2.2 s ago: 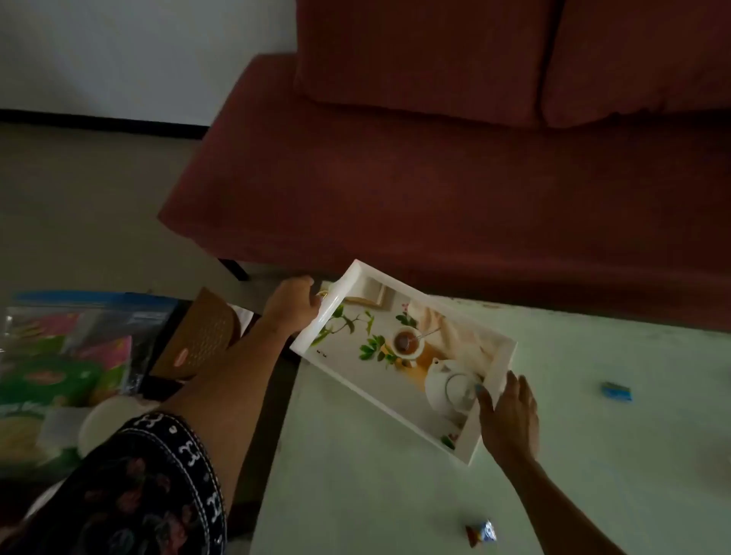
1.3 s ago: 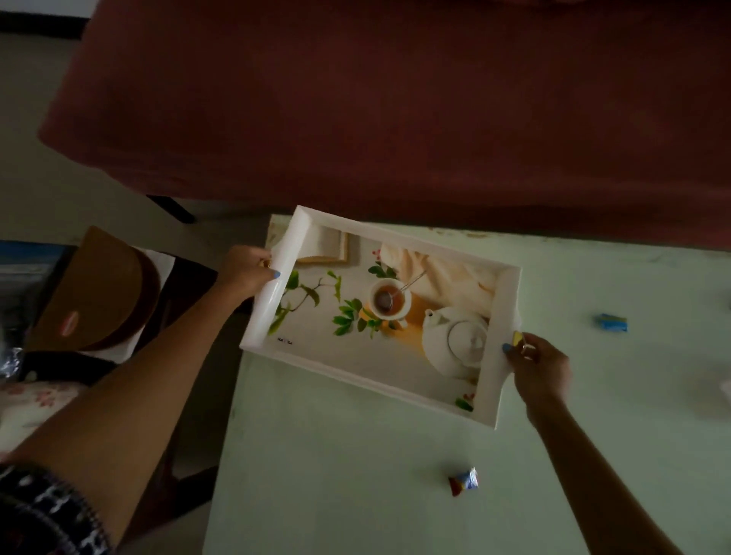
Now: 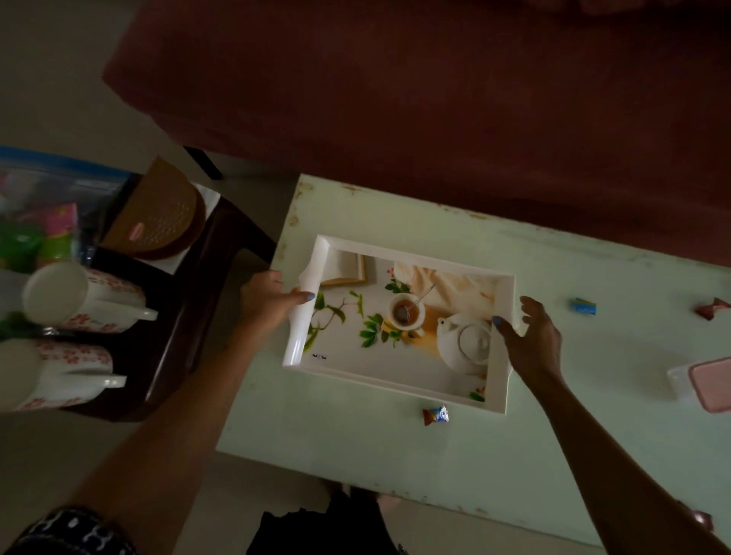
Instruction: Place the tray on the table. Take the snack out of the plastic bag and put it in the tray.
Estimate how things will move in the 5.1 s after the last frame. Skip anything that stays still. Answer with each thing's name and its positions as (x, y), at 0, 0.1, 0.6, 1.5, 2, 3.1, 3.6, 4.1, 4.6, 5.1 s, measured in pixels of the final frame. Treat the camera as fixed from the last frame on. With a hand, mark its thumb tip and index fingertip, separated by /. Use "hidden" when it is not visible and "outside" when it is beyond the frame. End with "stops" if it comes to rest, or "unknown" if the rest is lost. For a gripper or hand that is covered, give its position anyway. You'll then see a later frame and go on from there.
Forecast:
clear zip bag with blue seal: (48, 223) (48, 223) (48, 223) (78, 254) (17, 84) (429, 250) (425, 294) (419, 295) (472, 324) (477, 348)
pink snack packet: outside outside outside outside outside hidden hidden (440, 271) (481, 322) (449, 332)
pink snack packet: (54, 229) (54, 229) (54, 229) (64, 224) outside hidden hidden hidden hidden hidden
green soya sticks packet: (17, 252) (17, 252) (17, 252) (12, 274) outside hidden hidden hidden hidden hidden
left hand: (312, 294)/(287, 280) (290, 284)/(266, 273) outside outside outside (484, 240)/(448, 247) (466, 262)/(456, 275) (371, 250)/(389, 237) (450, 336)/(471, 290) (445, 368)/(457, 314)
right hand: (496, 317)/(522, 300) (480, 300)/(506, 280) (118, 194)/(154, 167) (68, 165)/(85, 162) outside (465, 223)/(459, 246) (479, 270)/(466, 281) (546, 289)/(524, 265) (530, 319)/(536, 309) (444, 326)/(459, 331)

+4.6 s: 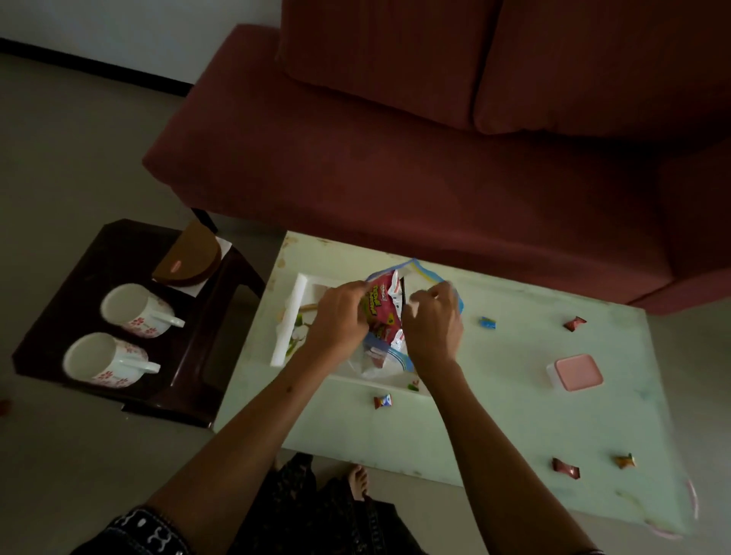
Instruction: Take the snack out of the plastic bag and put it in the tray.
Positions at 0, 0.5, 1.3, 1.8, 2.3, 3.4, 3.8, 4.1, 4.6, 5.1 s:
clear zip bag with blue seal: (394, 320) (392, 328) (377, 288) (389, 289) (408, 325) (371, 310) (370, 312) (374, 310) (398, 304) (377, 318)
pink snack packet: (383, 303) (374, 318) (428, 313) (439, 309) stops
pink snack packet: hidden hidden (361, 305) (373, 307) hidden (462, 293) (413, 309) (413, 308) (416, 302) (416, 302)
black and orange snack packet: hidden hidden (360, 273) (370, 274) (385, 300) (357, 306) (355, 303) (358, 300) (371, 297) (373, 298)
left hand: (364, 306)/(375, 285) (361, 320)/(368, 296) (337, 286)/(337, 265) (355, 288)/(361, 271) (371, 312)/(370, 283) (334, 309)/(335, 287) (330, 311)/(333, 288) (340, 306)/(343, 283) (364, 302)/(361, 277) (360, 310)/(355, 299)
right hand: (411, 304)/(416, 301) (371, 313)/(381, 319) (429, 317)/(431, 318) (454, 263)/(448, 269) (374, 351)/(385, 353) (487, 301)/(478, 289) (428, 321)/(420, 312) (427, 306)/(427, 304) (369, 304)/(381, 311) (394, 292)/(400, 291)

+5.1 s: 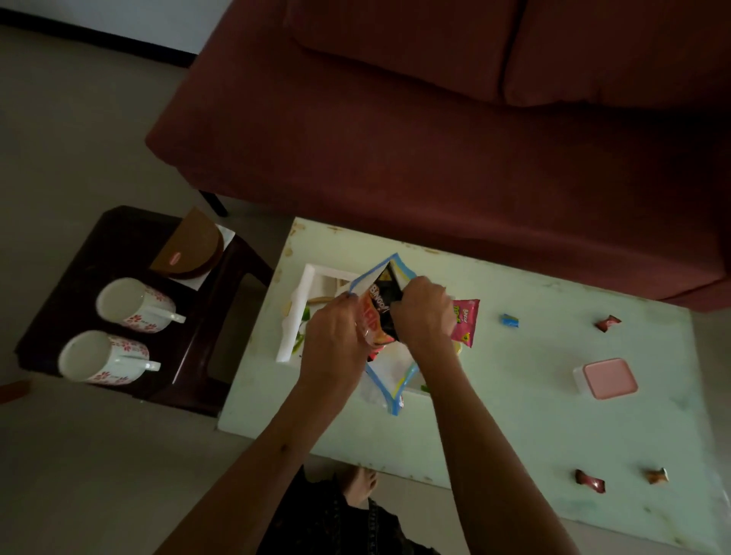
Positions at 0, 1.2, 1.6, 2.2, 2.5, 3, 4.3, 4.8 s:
clear zip bag with blue seal: (386, 334) (386, 323) (393, 326) (411, 334) (401, 350) (370, 352) (373, 363) (417, 451)
black and orange snack packet: (382, 307) (437, 370) (446, 365) (459, 383) stops
green soya sticks packet: hidden (352, 318) (358, 316) (366, 323) (369, 326) (440, 308) (436, 366) (428, 363)
left hand: (367, 321)/(362, 307) (344, 315)/(345, 287) (351, 316)/(353, 288) (369, 325)/(370, 295) (360, 334)/(362, 302) (332, 334)/(338, 307) (326, 340)/(337, 309) unknown
right hand: (406, 298)/(413, 295) (466, 375)/(465, 374) (475, 370)/(481, 366) (380, 329)/(393, 334) (370, 343)/(378, 346) (466, 284)/(459, 301) (455, 365)/(452, 364) unknown

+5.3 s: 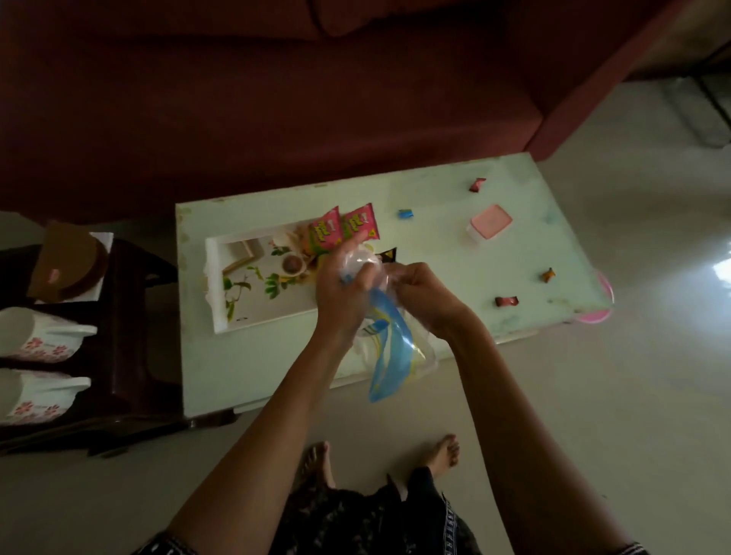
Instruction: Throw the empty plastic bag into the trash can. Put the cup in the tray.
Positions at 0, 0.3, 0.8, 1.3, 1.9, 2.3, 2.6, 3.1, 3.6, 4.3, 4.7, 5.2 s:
clear zip bag with blue seal: (386, 326) (495, 303) (677, 228) (656, 174) (644, 221) (590, 272) (576, 287) (599, 284) (599, 284) (599, 284) hidden hidden
left hand: (377, 264)/(367, 226) (473, 242)/(490, 240) (707, 238)/(625, 203) (639, 176)/(642, 166) (622, 223)/(625, 216) (614, 238)/(615, 232) (610, 244)/(611, 236) (620, 204)/(605, 195) (580, 147)/(554, 146) (347, 237)/(332, 231) (263, 263)/(251, 261) (140, 303)/(118, 314)
right hand: (392, 284)/(390, 281) (485, 270)/(463, 294) (678, 226)/(631, 216) (648, 179)/(627, 186) (636, 230)/(641, 221) (583, 278)/(586, 268) (577, 286)/(568, 277) (640, 211)/(637, 206) (628, 138)/(616, 134) (421, 199)/(411, 193) (318, 214)/(312, 210) (157, 254)/(155, 244)

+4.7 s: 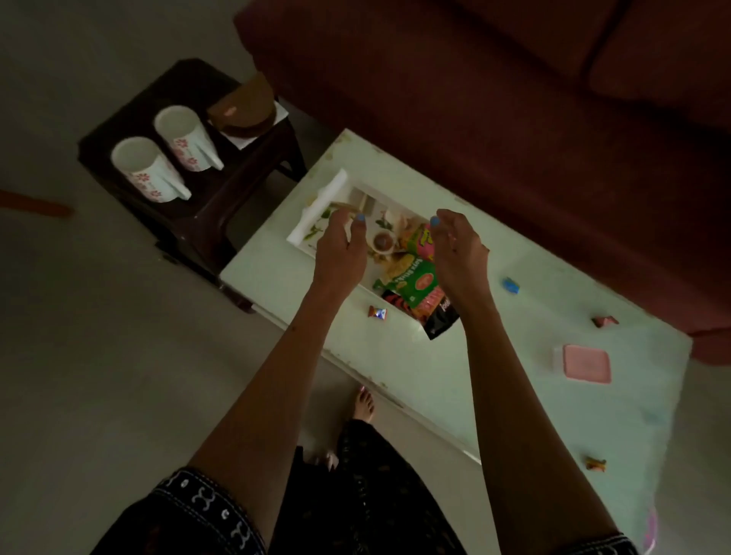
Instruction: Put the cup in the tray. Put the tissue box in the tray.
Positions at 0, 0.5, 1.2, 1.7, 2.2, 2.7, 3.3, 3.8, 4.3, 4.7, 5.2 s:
white floral mug: (185, 138) (185, 138) (176, 129) (185, 140) (238, 143) (351, 200) (370, 222) (371, 224) (377, 221) stops
white floral mug: (146, 168) (146, 168) (142, 155) (151, 160) (213, 173) (330, 218) (357, 244) (360, 246) stops
left hand: (357, 215)/(351, 207) (255, 169)/(238, 165) (158, 170)/(134, 126) (156, 170)/(142, 134) (221, 188)/(212, 150) (331, 224)/(325, 199) (356, 249)/(351, 225) (367, 261)/(353, 223) (294, 212)/(271, 192) (229, 129)/(214, 117) (223, 112)/(218, 99)
right hand: (433, 215)/(433, 209) (295, 145)/(301, 138) (165, 140)/(155, 104) (177, 153)/(160, 118) (243, 153)/(222, 116) (354, 213)/(335, 181) (370, 237)/(355, 207) (372, 240)/(359, 205) (342, 195)/(345, 168) (250, 122)/(264, 127) (247, 113)/(250, 114)

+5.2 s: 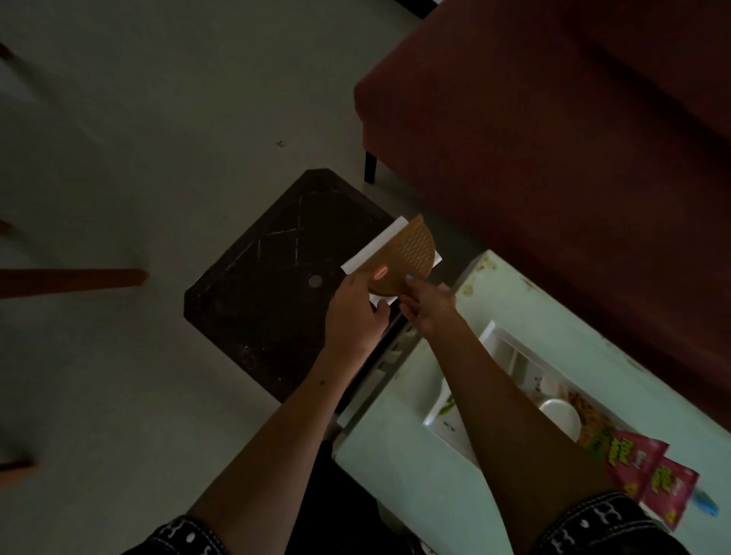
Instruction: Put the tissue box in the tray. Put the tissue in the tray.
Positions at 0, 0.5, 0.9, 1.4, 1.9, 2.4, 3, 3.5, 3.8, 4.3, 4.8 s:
brown semicircular tissue holder: (400, 259) (410, 243) (449, 288) (506, 380) (489, 386) (482, 384) (494, 386) stops
white folded tissue: (379, 246) (379, 246) (379, 246) (379, 246) (379, 246) (379, 246) (379, 246) (396, 264) (397, 264) (421, 295) (496, 372)
left hand: (385, 298)/(377, 274) (402, 272)/(392, 255) (443, 302)/(435, 303) (503, 408)/(496, 407) (489, 412)/(485, 410) (482, 411)/(480, 405) (396, 306)/(394, 299) (378, 267)/(355, 244) (382, 267)/(367, 257) (411, 303)/(404, 282) (487, 394)/(486, 378)
right hand: (403, 279)/(409, 284) (407, 252)/(409, 249) (470, 295)/(500, 292) (525, 417)/(524, 408) (490, 427)/(500, 419) (487, 425)/(492, 417) (457, 343)/(464, 340) (396, 276)/(416, 274) (393, 273)/(427, 274) (415, 312)/(422, 316) (501, 404)/(510, 398)

